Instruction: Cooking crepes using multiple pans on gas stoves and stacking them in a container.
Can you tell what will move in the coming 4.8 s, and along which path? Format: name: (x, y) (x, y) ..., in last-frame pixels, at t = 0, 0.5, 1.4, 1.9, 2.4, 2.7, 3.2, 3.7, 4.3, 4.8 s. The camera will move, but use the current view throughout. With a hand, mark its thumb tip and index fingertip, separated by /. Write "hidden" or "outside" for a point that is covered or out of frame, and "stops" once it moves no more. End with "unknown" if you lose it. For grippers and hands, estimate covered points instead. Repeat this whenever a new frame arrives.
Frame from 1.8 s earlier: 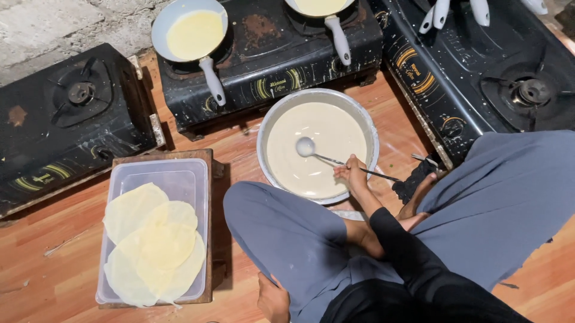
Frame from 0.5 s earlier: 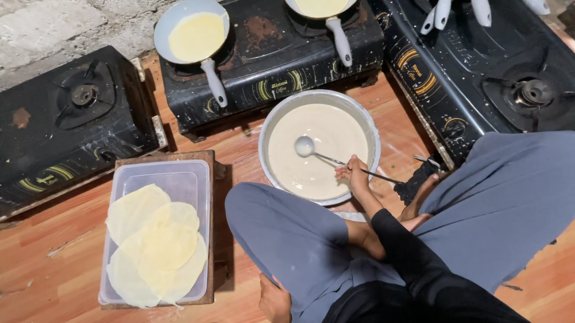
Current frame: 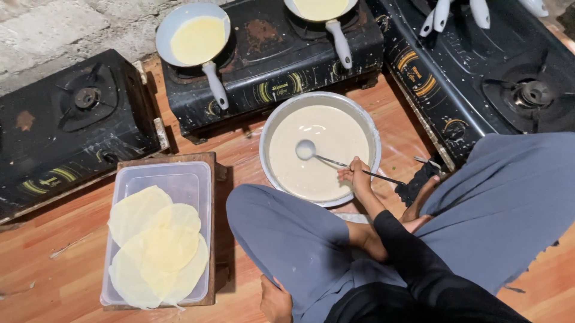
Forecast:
right hand: (356, 157)/(353, 169) (357, 157)/(352, 168) (360, 156)/(355, 166) (357, 157)/(352, 167) (353, 157)/(347, 167) (340, 163)/(339, 170) (355, 155)/(348, 166) (358, 164)/(356, 169) (362, 165)/(359, 168) (365, 164)/(361, 170)

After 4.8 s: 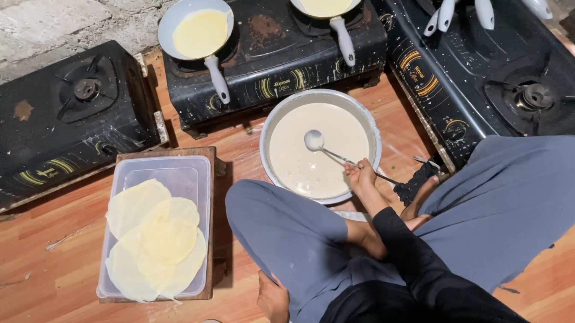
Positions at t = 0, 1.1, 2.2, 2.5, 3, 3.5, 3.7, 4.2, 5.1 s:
metal ladle with black handle: (347, 161) (350, 156) (351, 160) (351, 151) (351, 135) (348, 162) (348, 155) (347, 152) (353, 149)
right hand: (366, 160)/(362, 166) (369, 154)/(363, 163) (370, 158)/(364, 165) (370, 150)/(363, 160) (375, 140)/(372, 152) (361, 165)/(362, 163) (361, 160)/(363, 160) (363, 157)/(362, 158) (368, 157)/(368, 160)

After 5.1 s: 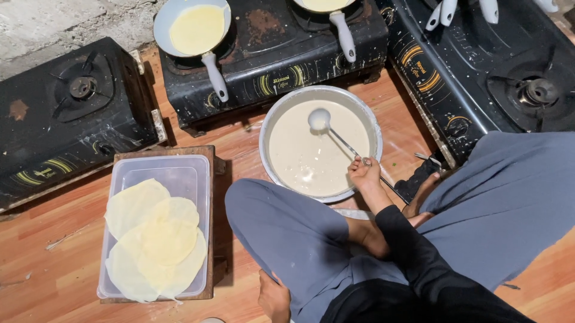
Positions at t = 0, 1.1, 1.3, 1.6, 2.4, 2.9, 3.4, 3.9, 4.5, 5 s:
metal ladle with black handle: (353, 151) (351, 148) (351, 158) (351, 154) (341, 162) (340, 160) (344, 155) (340, 158) (336, 160) (337, 168)
right hand: (368, 159)/(368, 162) (365, 146)/(358, 152) (360, 152)/(354, 156) (360, 147)/(357, 157) (344, 153)/(339, 168) (342, 152)/(337, 166) (349, 147)/(344, 159) (341, 153)/(335, 165) (337, 157)/(333, 169) (328, 175)/(335, 185)

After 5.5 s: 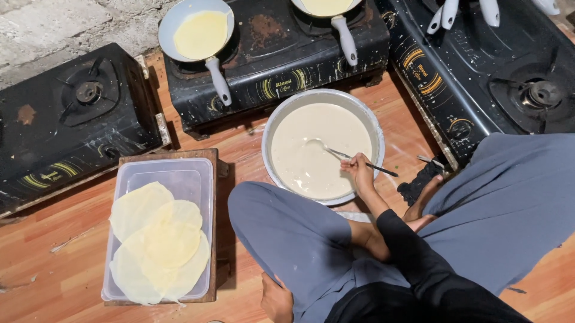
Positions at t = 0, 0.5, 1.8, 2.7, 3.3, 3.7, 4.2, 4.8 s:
metal ladle with black handle: (346, 157) (325, 167) (332, 175) (337, 161) (333, 162) stops
right hand: (357, 157)/(352, 163) (332, 168)/(328, 176) (331, 180)/(333, 184) (351, 150)/(336, 159) (338, 168)/(333, 165) (336, 172)/(330, 166) stops

